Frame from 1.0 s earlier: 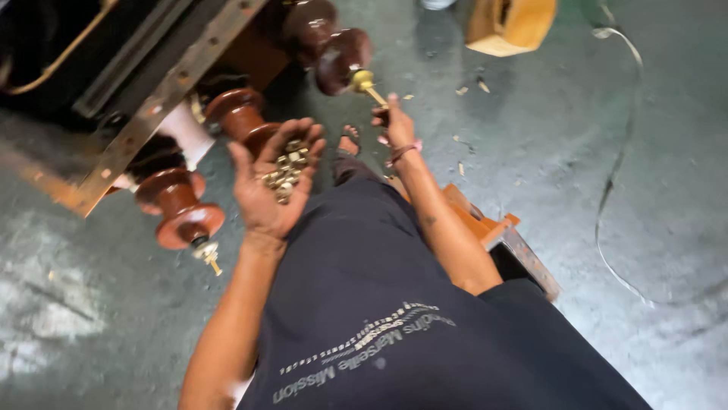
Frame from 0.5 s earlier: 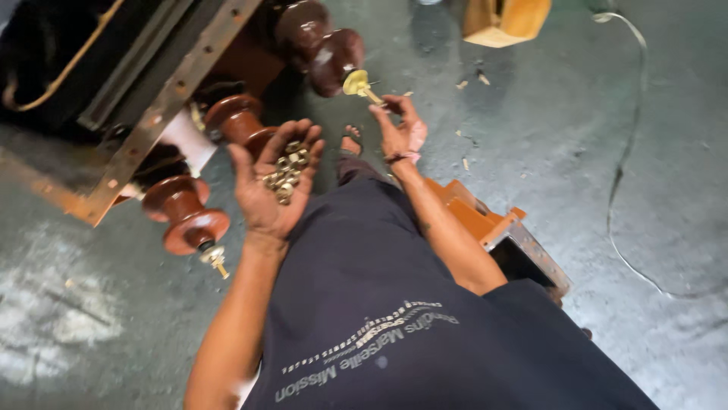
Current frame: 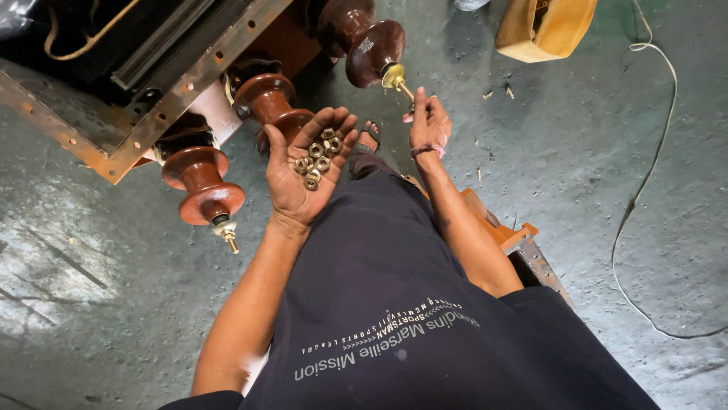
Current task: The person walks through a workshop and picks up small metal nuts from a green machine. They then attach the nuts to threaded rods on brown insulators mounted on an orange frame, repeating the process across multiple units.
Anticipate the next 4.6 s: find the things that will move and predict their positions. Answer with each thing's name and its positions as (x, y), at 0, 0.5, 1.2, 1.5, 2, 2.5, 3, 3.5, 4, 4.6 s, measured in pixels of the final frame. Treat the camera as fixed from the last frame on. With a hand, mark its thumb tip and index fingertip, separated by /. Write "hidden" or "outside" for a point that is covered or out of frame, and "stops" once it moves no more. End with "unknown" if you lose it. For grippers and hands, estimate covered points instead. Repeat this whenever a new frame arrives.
handful of brass nuts: (317, 157) (317, 160) (345, 138) (354, 123) (331, 133) (331, 131) (340, 128) (351, 127) (345, 146) (365, 126)
single brass nut: (413, 104) (416, 101) (426, 84) (427, 69) (406, 77) (399, 77) (396, 74) (405, 77) (412, 92) hidden
left hand: (264, 124)/(329, 113) (264, 129)/(327, 116) (299, 106)/(357, 95) (309, 92)/(363, 83) (290, 102)/(340, 93) (291, 98)/(340, 91) (300, 96)/(351, 90) (308, 92)/(364, 87) (300, 112)/(358, 103) (316, 92)/(376, 79)
right hand: (421, 90)/(414, 110) (415, 112)/(423, 102) (414, 114)/(431, 88) (422, 109)/(435, 81) (403, 96)/(429, 69) (408, 72)/(436, 52) (405, 70)/(428, 50) (413, 61)/(435, 38) (424, 85)/(445, 62) (391, 114)/(403, 88)

